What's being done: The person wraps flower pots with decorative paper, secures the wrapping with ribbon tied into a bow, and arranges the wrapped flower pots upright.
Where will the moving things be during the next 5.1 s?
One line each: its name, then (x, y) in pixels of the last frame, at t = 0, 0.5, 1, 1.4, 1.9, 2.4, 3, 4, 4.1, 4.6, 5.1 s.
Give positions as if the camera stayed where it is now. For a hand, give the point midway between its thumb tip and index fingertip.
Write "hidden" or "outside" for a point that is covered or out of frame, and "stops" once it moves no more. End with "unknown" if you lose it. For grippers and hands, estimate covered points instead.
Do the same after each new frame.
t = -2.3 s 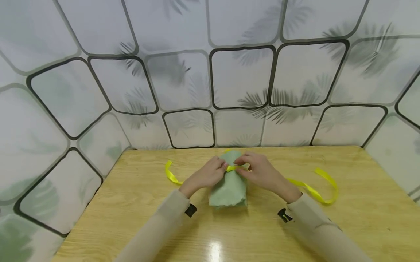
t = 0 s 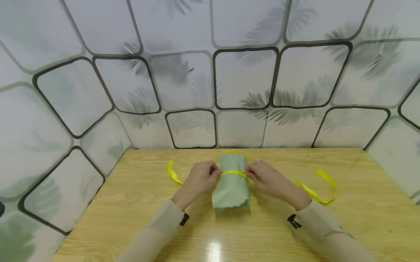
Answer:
yellow satin ribbon: (233, 172) (234, 172) (234, 172) (236, 172) (237, 173) (237, 174) (239, 175) stops
left hand: (220, 173) (220, 174) (217, 177) (216, 177) (216, 178) (212, 181) stops
right hand: (247, 176) (247, 180) (248, 170) (251, 172) (253, 169) (251, 173) (255, 176) (281, 164) (283, 161) (287, 157) (270, 175)

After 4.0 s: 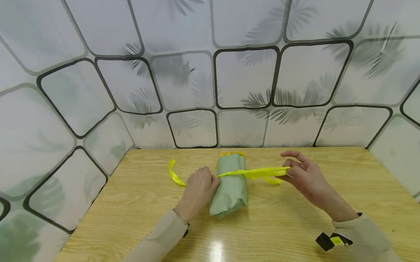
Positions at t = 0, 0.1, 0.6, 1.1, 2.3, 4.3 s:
left hand: (212, 180) (212, 180) (212, 180) (212, 181) (214, 181) (224, 176)
right hand: (282, 163) (284, 160) (288, 156) (271, 174) (249, 174) (332, 151)

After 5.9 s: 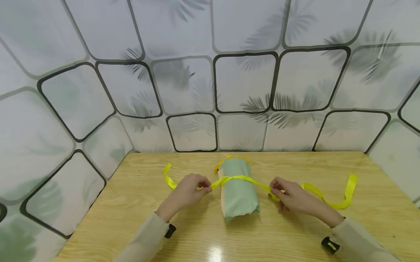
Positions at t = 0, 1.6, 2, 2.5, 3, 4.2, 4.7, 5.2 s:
yellow satin ribbon: (241, 178) (242, 177) (242, 177) (239, 177) (231, 176) (220, 174) (221, 173) (224, 178)
left hand: (211, 189) (216, 173) (215, 172) (216, 175) (217, 176) (215, 169) (213, 177) (197, 200)
right hand: (269, 190) (338, 188) (314, 169) (263, 159) (235, 161) (222, 174) (223, 171) (227, 168)

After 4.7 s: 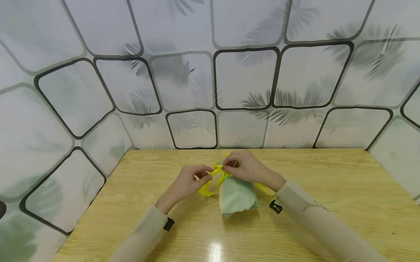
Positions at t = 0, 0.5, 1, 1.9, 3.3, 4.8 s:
yellow satin ribbon: (220, 170) (224, 175) (223, 176) (224, 173) (225, 172) (229, 172)
left hand: (213, 175) (196, 198) (199, 197) (202, 175) (210, 175) (232, 181)
right hand: (222, 169) (227, 165) (229, 166) (230, 164) (235, 164) (225, 166)

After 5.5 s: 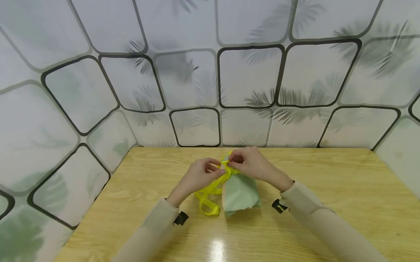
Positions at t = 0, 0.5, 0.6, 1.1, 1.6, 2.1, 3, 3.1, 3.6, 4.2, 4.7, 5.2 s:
yellow satin ribbon: (225, 174) (227, 172) (226, 172) (230, 171) (231, 170) (233, 174) (230, 174) (230, 173) (229, 173) (232, 172) (233, 173) (232, 169)
left hand: (223, 170) (211, 172) (209, 176) (231, 178) (233, 176) (232, 171) (224, 163) (222, 163) (218, 165) stops
right hand: (228, 165) (231, 164) (231, 164) (230, 165) (229, 163) (229, 163) (230, 165) (230, 165) (236, 162) (235, 165) (235, 164) (240, 162)

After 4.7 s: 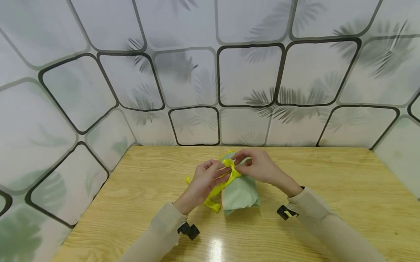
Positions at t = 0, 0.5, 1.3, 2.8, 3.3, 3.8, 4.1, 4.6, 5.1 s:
left hand: (222, 164) (219, 165) (218, 170) (220, 186) (240, 178) (253, 186) (257, 189) (228, 178) (219, 168)
right hand: (235, 163) (240, 161) (242, 161) (251, 165) (250, 165) (252, 162) (255, 165) (259, 193) (269, 173)

